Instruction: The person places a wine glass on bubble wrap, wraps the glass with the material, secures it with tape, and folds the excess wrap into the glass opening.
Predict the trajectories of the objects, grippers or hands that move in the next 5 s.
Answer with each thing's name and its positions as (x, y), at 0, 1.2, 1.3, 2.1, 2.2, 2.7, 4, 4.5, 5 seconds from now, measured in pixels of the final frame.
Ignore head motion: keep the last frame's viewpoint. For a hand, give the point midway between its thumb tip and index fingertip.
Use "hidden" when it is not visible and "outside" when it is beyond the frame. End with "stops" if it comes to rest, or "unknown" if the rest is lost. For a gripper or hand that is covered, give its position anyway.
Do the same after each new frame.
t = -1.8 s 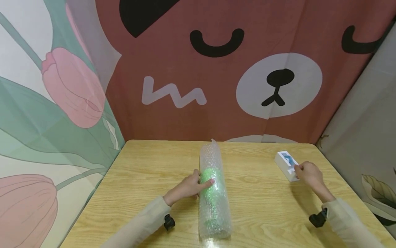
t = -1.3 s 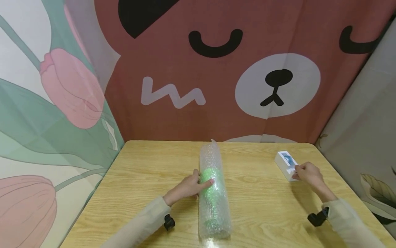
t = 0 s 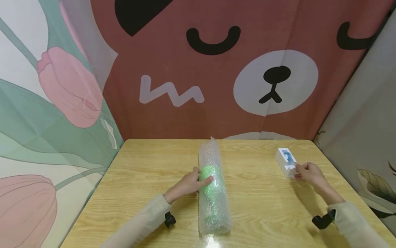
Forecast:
right hand: (300, 169) (301, 172) (301, 173) (302, 174) (301, 175) (298, 174) (299, 175) (296, 176) (294, 178)

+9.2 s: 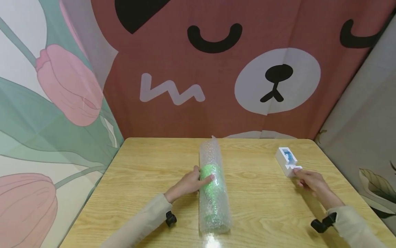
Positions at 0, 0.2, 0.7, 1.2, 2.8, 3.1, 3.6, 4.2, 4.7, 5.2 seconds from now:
right hand: (296, 174) (294, 178) (293, 177) (297, 172) (289, 178) (281, 180) (273, 179) (261, 175) (252, 174) (244, 173)

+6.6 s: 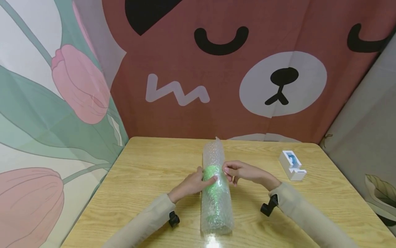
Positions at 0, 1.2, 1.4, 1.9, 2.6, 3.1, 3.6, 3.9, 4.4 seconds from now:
left hand: (210, 173) (214, 176) (219, 179) (218, 182) (217, 180) stops
right hand: (227, 174) (220, 174) (218, 176) (217, 178) stops

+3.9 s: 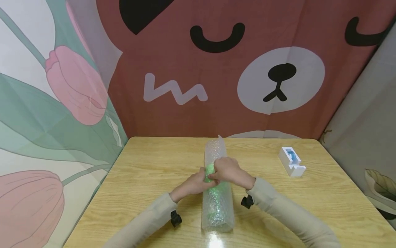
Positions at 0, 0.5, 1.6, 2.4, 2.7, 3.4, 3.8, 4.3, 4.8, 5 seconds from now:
left hand: (216, 178) (215, 177) (212, 174) (212, 175) (213, 175) (213, 174) (213, 175) (213, 174) (211, 170) (211, 170)
right hand: (215, 180) (216, 178) (220, 178) (224, 179) (226, 178) (230, 179) stops

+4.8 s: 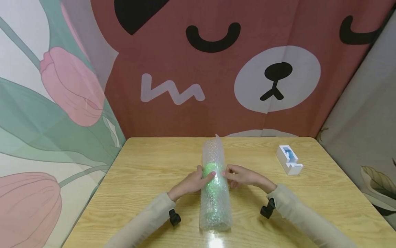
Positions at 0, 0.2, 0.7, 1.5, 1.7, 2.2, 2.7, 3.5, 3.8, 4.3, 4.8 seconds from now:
green wine glass in bubble wrap: (215, 183) (215, 183) (215, 177) (215, 169) (214, 167) (215, 161) (216, 157) (217, 157) (218, 158) (217, 160) (218, 161)
left hand: (209, 170) (208, 170) (211, 167) (212, 160) (212, 159) (210, 154) (210, 153) (210, 156) (211, 158) (213, 159) (214, 162)
right hand: (227, 176) (227, 177) (227, 172) (227, 167) (227, 166) (227, 162) (228, 156) (227, 155) (227, 159) (225, 163) (226, 165)

